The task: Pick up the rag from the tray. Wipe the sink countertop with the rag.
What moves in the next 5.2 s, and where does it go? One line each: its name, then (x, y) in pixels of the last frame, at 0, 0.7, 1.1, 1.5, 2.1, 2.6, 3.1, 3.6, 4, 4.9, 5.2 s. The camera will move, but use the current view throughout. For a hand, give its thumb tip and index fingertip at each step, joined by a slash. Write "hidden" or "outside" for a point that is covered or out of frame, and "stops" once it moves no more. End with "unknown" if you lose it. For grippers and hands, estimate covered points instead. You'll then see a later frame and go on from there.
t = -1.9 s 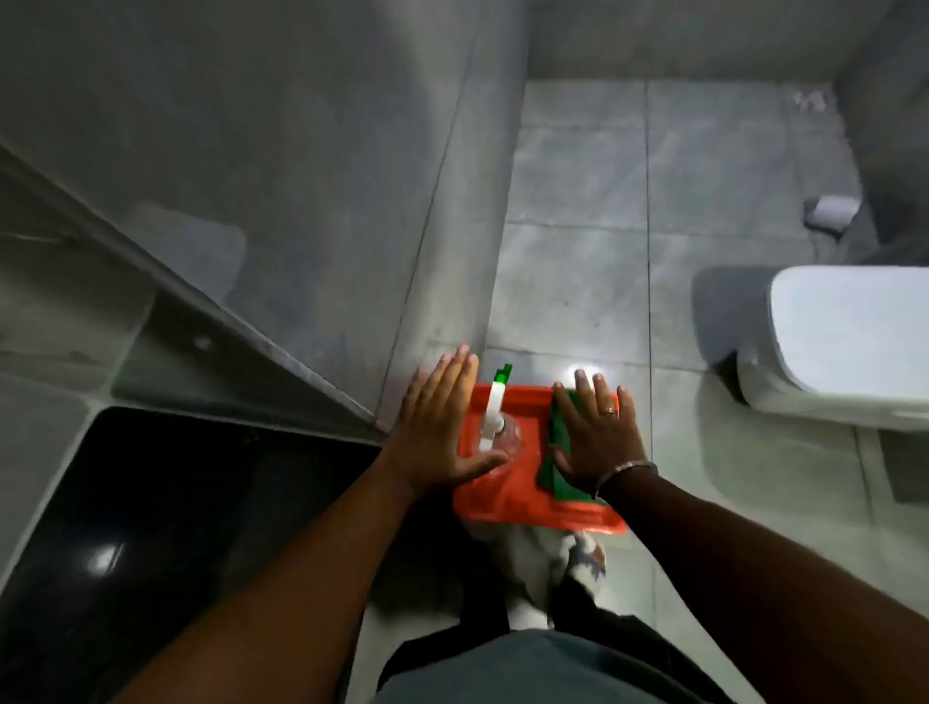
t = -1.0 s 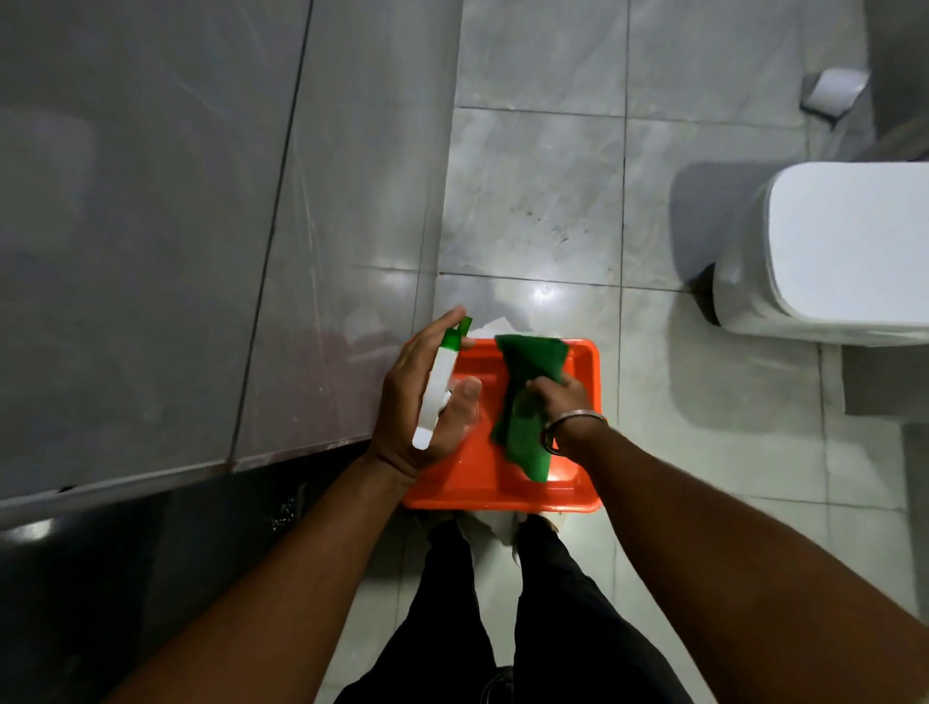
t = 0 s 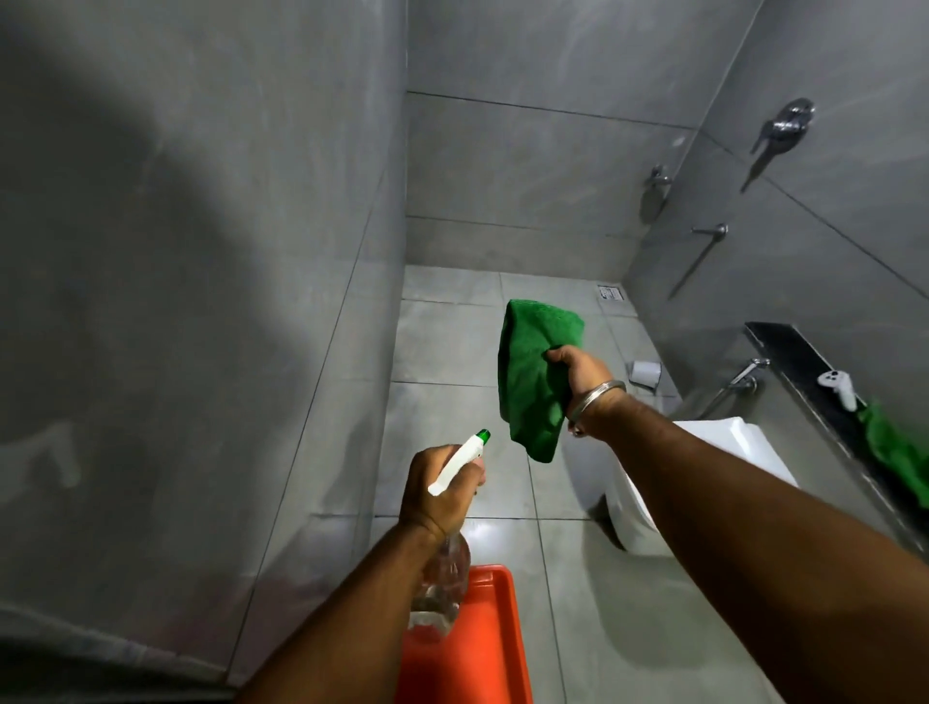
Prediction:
green rag: (534, 375) (509, 487) (527, 558) outside outside outside outside outside outside outside outside
clear spray bottle with white and green nozzle: (443, 549) (408, 635) (418, 651) (399, 647) stops
left hand: (475, 462)/(480, 474) (424, 580)/(402, 546) (447, 622)/(394, 581) outside outside outside outside outside outside outside outside
right hand: (544, 355)/(537, 358) (521, 466)/(505, 464) (533, 529)/(518, 533) outside outside outside outside outside outside outside outside

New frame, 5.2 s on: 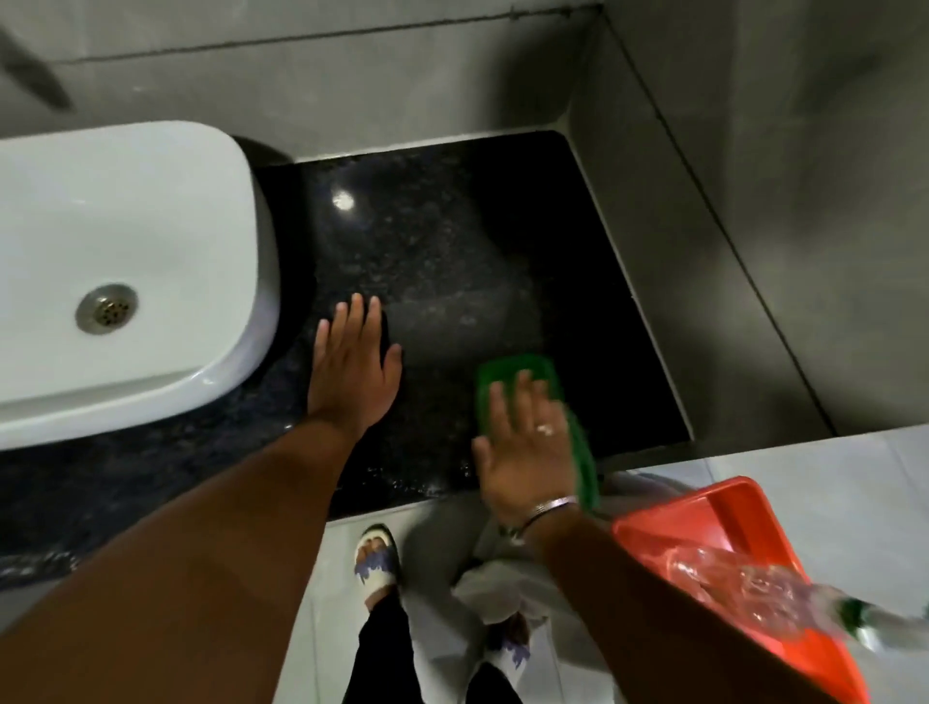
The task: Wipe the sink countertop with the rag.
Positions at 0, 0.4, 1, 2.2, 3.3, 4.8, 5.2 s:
green rag: (531, 424) (637, 403) (594, 403) (74, 531) outside outside outside
left hand: (391, 350)/(370, 304) (400, 347)/(376, 308) (393, 346)/(369, 306) outside outside outside outside
right hand: (483, 439)/(503, 389) (605, 400)/(627, 359) (561, 405)/(590, 365) (33, 580)/(60, 501) outside outside outside

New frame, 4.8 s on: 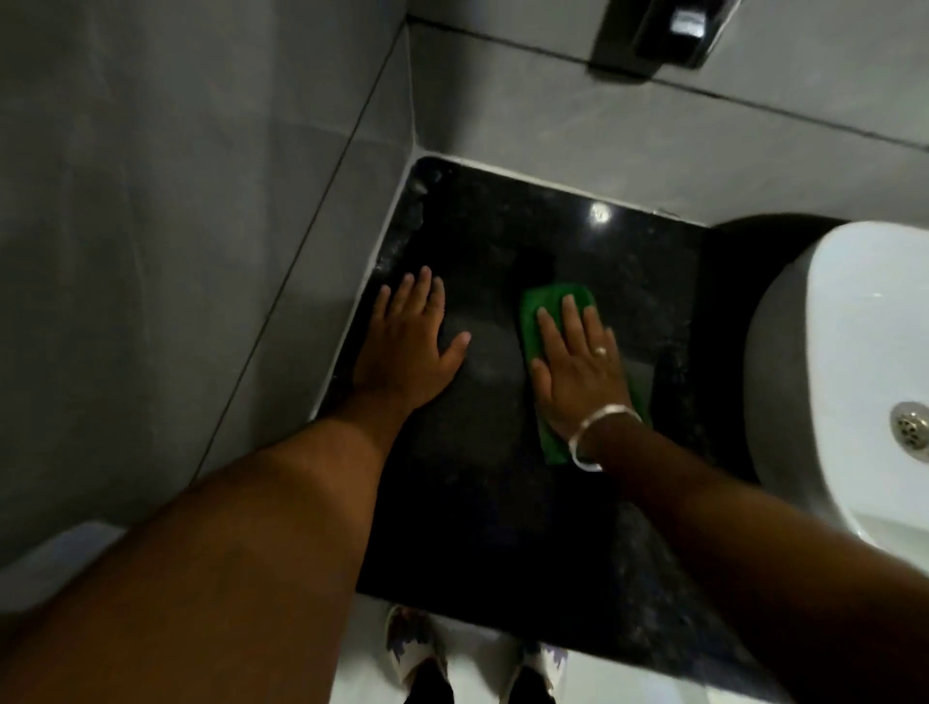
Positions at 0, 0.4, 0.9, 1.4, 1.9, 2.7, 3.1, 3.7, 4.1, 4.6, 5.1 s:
green rag: (575, 366) (460, 235) (471, 233) (429, 325) (457, 229) (420, 392) (444, 288) (481, 435) (354, 542) (354, 543) (337, 559)
left hand: (461, 336)/(434, 282) (454, 339)/(420, 275) (510, 224)/(476, 177) (456, 311)/(428, 267) (491, 215)/(463, 171) (459, 378)/(417, 326) (472, 266)/(420, 227) (516, 408)/(464, 365) (379, 514)/(326, 473) (381, 509)/(319, 477) (375, 534)/(330, 485)
right hand: (536, 364)/(544, 314) (485, 225)/(503, 179) (551, 286)/(576, 243) (551, 284)/(576, 240) (551, 287)/(575, 245) (550, 289)/(576, 246) (552, 289)/(577, 247) (548, 282)/(574, 244) stops

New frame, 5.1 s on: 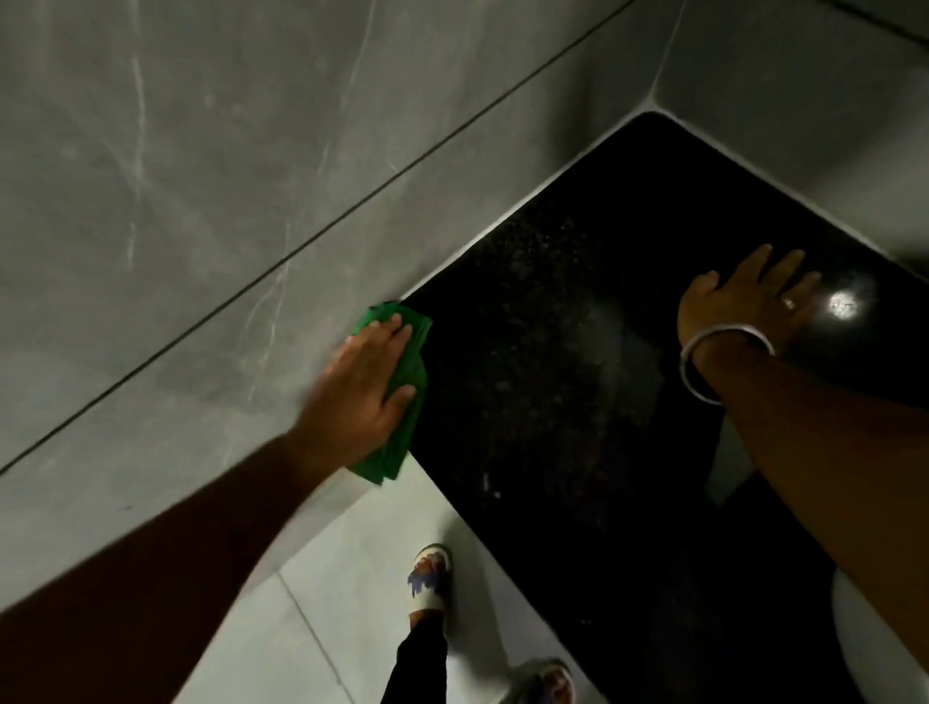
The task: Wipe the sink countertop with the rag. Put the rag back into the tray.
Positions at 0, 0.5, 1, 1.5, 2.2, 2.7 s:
green rag: (383, 389) (600, 583) (569, 623) outside hidden outside
left hand: (419, 390)/(410, 336) (617, 661)/(667, 597) (541, 592)/(542, 557) outside outside outside
right hand: (712, 279)/(769, 255) (729, 294)/(764, 286) (601, 605)/(640, 546) outside unknown

